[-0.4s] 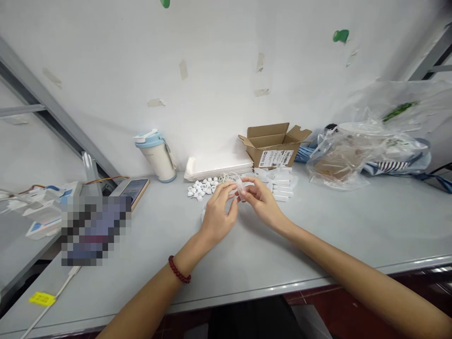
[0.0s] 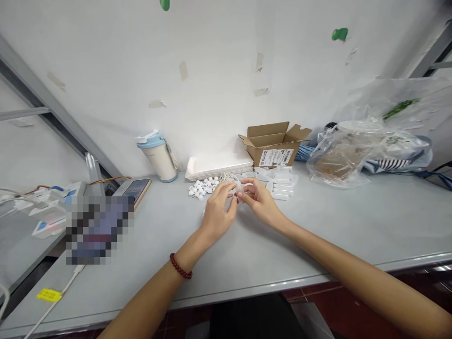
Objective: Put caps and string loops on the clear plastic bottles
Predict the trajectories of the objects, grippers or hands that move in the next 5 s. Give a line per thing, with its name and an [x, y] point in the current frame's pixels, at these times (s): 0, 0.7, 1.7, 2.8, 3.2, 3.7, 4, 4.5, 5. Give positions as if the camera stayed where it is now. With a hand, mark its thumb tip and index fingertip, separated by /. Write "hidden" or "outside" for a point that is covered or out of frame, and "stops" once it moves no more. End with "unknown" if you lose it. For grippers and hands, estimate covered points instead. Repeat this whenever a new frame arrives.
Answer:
clear plastic bottle: [238, 189] [235, 197] [236, 205] [227, 211] stops
left hand: [235, 197]/[240, 186] [236, 191]/[232, 193] [241, 209]/[241, 198] [233, 224]/[231, 207] [216, 213]/[208, 196] [212, 233]/[210, 208] [214, 233]/[212, 210] [215, 230]/[213, 208] [218, 215]/[209, 200]
right hand: [237, 193]/[240, 184] [232, 203]/[239, 195] [233, 199]/[232, 197] [233, 211]/[230, 215] [227, 224]/[226, 205] [226, 229]/[224, 203] [225, 229]/[224, 202] [225, 228]/[225, 202] [224, 223]/[227, 196]

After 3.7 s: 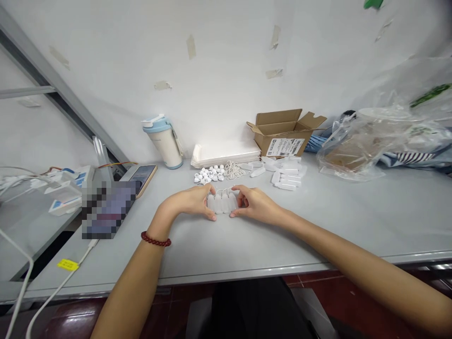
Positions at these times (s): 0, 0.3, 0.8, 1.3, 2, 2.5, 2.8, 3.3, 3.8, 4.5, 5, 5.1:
clear plastic bottle: [257, 172] [257, 172] [257, 172] [257, 172] [256, 175] [255, 176] [246, 174] [241, 180] [241, 182] [245, 188] [242, 197] [242, 197]
white string loop: hidden hidden hidden hidden hidden hidden [225, 171] [234, 174] [236, 175] [244, 178] [240, 188] [239, 188]
left hand: [218, 219]/[215, 196] [220, 219]/[217, 198] [220, 216]/[218, 196] [224, 202]/[215, 188] [224, 174]/[228, 175] [220, 174]/[227, 166] [226, 172]/[229, 168] [238, 177]/[238, 179] [238, 178]/[238, 178] [247, 196]/[249, 181] [246, 207]/[243, 188] [245, 208]/[243, 190]
right hand: [231, 216]/[229, 191] [231, 216]/[230, 191] [230, 215]/[230, 191] [229, 210]/[232, 185] [267, 179]/[252, 173] [267, 181]/[251, 176] [252, 180]/[244, 174] [243, 185]/[237, 176] [242, 187]/[236, 179] [242, 187]/[247, 182] [247, 189]/[243, 193] [247, 191]/[242, 193]

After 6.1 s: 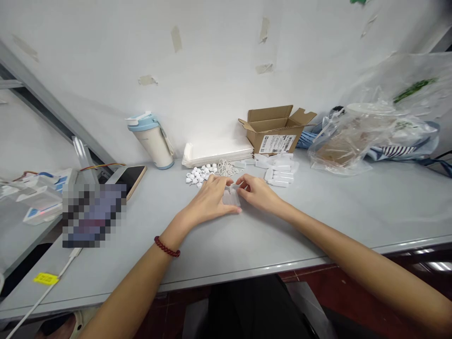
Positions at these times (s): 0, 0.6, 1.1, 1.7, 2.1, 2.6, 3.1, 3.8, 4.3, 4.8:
clear plastic bottle: hidden hidden hidden hidden [245, 168] [245, 166] [241, 166] [237, 168] [233, 176] [232, 180]
left hand: [241, 209]/[235, 186] [205, 177]/[213, 175] [221, 178]/[226, 181] [230, 180]/[231, 185] [233, 181]/[230, 191] [232, 178]/[229, 185] [198, 150]/[223, 165] [200, 151]/[224, 171] [226, 174]/[222, 178] [228, 176]/[228, 178]
right hand: [241, 189]/[237, 186] [260, 170]/[253, 167] [250, 171]/[241, 168] [247, 174]/[242, 172] [249, 168]/[245, 165] [248, 168]/[247, 163] [245, 169]/[250, 165] [245, 169]/[247, 164] [239, 179]/[239, 174] [234, 185]/[234, 178]

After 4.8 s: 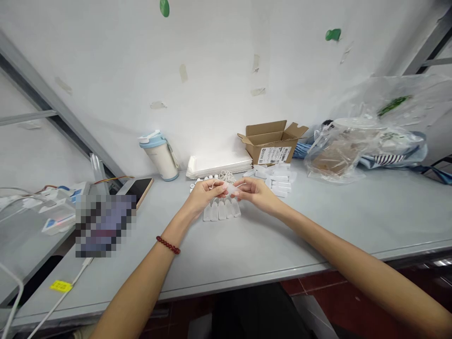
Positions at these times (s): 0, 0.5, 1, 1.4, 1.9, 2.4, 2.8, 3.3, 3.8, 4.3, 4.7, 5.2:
clear plastic bottle: [232, 189] [233, 192] [240, 191] [241, 193] [242, 202] [242, 204] stops
clear plastic bottle: hidden hidden hidden hidden hidden hidden hidden hidden hidden [245, 170] [240, 181] [238, 182]
white string loop: [225, 184] [229, 185] [236, 182] [238, 185] [238, 192] [239, 194] [238, 194] [238, 195] [238, 195] [238, 195] hidden hidden
white string loop: hidden hidden hidden hidden hidden hidden hidden hidden hidden [220, 167] [232, 176] [232, 177]
left hand: [228, 186]/[228, 188] [234, 186]/[227, 192] [242, 202]/[241, 181] [242, 200]/[243, 185] [245, 211]/[243, 196] [248, 218]/[242, 198] [249, 220]/[243, 196] [218, 181]/[224, 183] [231, 178]/[237, 185] [214, 173]/[226, 161] [232, 180]/[233, 176] [235, 179]/[236, 179]
right hand: [234, 194]/[234, 188] [233, 196]/[228, 187] [234, 185]/[234, 184] [239, 186]/[238, 189] [244, 194]/[243, 199] [244, 198]/[243, 197] [243, 197]/[243, 197] [252, 176]/[249, 177] [252, 173]/[245, 176] [249, 170]/[246, 172] [243, 185]/[241, 178] [243, 187]/[239, 181]

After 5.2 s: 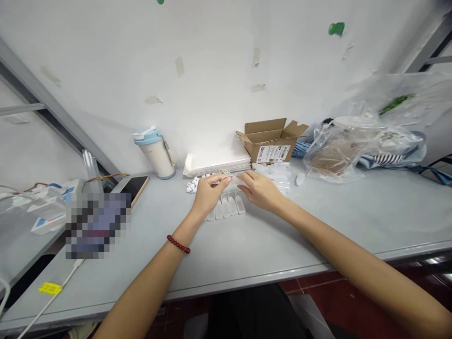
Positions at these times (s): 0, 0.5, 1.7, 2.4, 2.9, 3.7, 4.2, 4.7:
clear plastic bottle: [236, 181] [237, 182] [239, 179] [246, 190] [247, 199] [247, 204] stops
white string loop: [230, 176] [232, 176] [233, 167] [243, 180] [242, 191] hidden hidden [243, 192]
left hand: [233, 178]/[234, 178] [233, 179]/[232, 178] [242, 189]/[240, 173] [246, 197]/[249, 182] [250, 208]/[247, 189] [250, 213]/[250, 192] [250, 213]/[249, 191] [223, 179]/[226, 179]
right hand: [241, 186]/[238, 180] [238, 186]/[234, 180] [240, 178]/[235, 175] [243, 186]/[241, 191] [246, 199]/[249, 201] [254, 190]/[256, 195] [303, 174]/[294, 171] [305, 178]/[298, 174]

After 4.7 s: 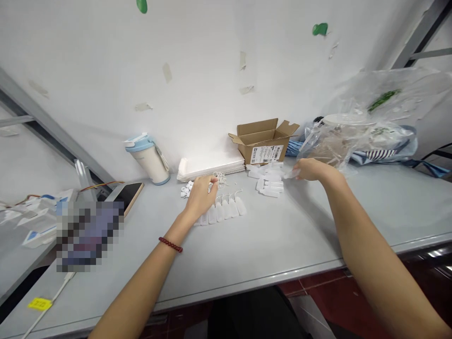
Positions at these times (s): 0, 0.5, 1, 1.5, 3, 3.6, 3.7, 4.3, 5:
clear plastic bottle: [290, 173] [305, 157] [240, 173] [230, 182] [229, 185] [239, 186] [240, 190] [246, 200] [246, 203]
white string loop: hidden hidden [223, 175] [223, 177] [227, 176] [238, 176] [238, 180] [243, 191] [243, 193]
left hand: [217, 182]/[220, 182] [224, 176]/[226, 179] [220, 174]/[220, 175] [221, 178]/[222, 178] [230, 182]/[232, 183] [244, 198]/[245, 180] [246, 198]/[246, 181] [249, 206]/[248, 196] [248, 210]/[246, 198]
right hand: [300, 177]/[293, 173] [307, 162]/[306, 161] [242, 179]/[245, 180] [236, 186]/[240, 188] [232, 185]/[227, 182] [238, 183]/[237, 188] [239, 183]/[240, 191] [243, 195]/[252, 202] [247, 200]/[246, 203]

